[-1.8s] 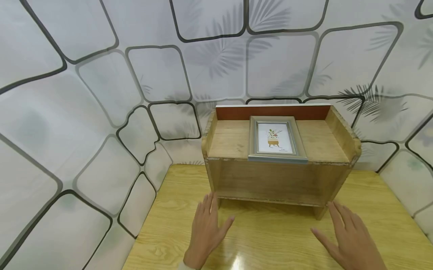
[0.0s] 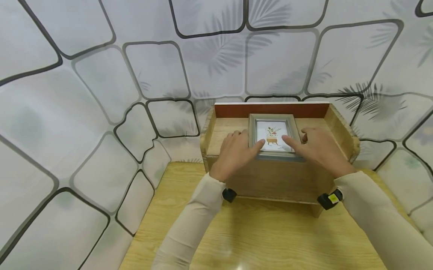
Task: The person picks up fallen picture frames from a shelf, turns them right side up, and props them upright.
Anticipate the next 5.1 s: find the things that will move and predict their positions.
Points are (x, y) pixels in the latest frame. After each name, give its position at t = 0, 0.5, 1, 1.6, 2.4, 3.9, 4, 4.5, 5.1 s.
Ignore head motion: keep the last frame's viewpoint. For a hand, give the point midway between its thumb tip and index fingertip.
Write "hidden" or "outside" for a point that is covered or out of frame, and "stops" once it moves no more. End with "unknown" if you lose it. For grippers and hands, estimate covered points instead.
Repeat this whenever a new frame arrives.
gray picture frame with plant print: (273, 136) (273, 135) (273, 134) (277, 124) (281, 107) stops
left hand: (256, 141) (256, 146) (256, 145) (254, 133) (257, 115) stops
right hand: (293, 142) (288, 143) (287, 141) (293, 128) (298, 113) (301, 111) (302, 110) (292, 75) (272, 79)

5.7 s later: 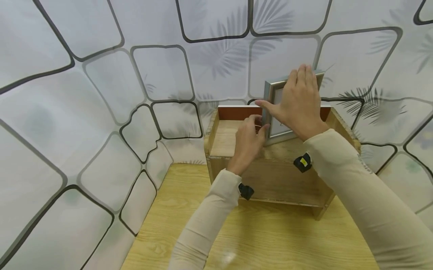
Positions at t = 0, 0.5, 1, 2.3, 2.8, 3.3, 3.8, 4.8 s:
gray picture frame with plant print: (286, 107) (284, 108) (284, 109) (292, 112) (294, 112) (292, 112) (282, 113) (277, 113)
left hand: (265, 121) (269, 123) (272, 125) (274, 133) (281, 137) (277, 138) (264, 137) (256, 133)
right hand: (276, 87) (278, 88) (280, 89) (289, 88) (291, 88) (287, 88) (272, 90) (261, 90)

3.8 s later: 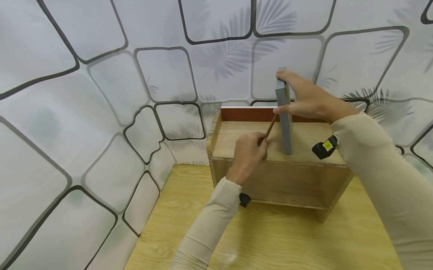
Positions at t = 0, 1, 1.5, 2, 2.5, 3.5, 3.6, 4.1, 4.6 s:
left hand: (267, 138) (259, 135) (279, 133) (286, 139) (284, 139) (275, 135) (275, 135) (270, 131) (269, 131)
right hand: (275, 91) (264, 91) (280, 65) (275, 67) (273, 71) (288, 71) (290, 71) (300, 73) (307, 73)

